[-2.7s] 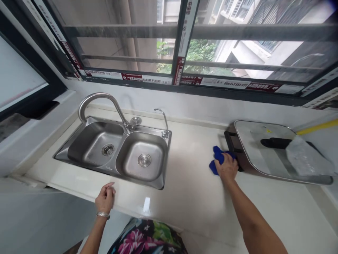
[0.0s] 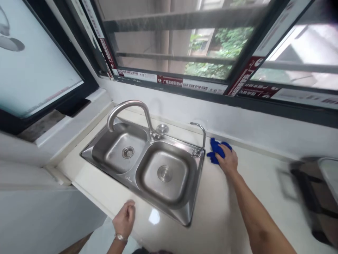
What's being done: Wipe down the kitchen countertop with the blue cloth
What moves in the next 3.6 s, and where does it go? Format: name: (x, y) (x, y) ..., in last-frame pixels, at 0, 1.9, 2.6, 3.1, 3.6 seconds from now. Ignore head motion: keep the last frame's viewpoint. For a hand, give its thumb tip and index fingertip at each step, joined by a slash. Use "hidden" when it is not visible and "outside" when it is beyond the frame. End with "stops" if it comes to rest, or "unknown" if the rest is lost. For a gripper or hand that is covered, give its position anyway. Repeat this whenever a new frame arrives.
blue cloth: (218, 150) (121, 117) (127, 189) (110, 185) (99, 172)
large gooseneck steel faucet: (134, 102) (120, 114) (127, 109) stops
left hand: (129, 206)/(132, 204) (129, 212)/(135, 209) (115, 195)/(130, 194) (104, 180)/(111, 182) (91, 159)/(100, 158)
right hand: (216, 153)/(217, 145) (119, 116)/(120, 104) (136, 176)/(125, 169) (115, 179)/(118, 174) (109, 179)/(110, 177)

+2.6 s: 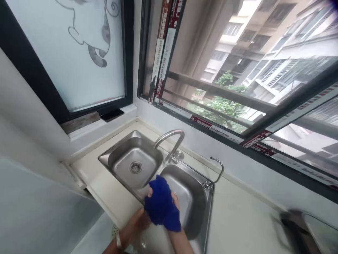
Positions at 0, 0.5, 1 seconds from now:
blue cloth: (162, 204) (138, 197) (131, 180)
left hand: (144, 208)/(152, 211) (136, 189)/(138, 194) (128, 165)/(130, 167)
right hand: (173, 192)/(160, 183) (145, 192)/(143, 187) (143, 190)/(140, 188)

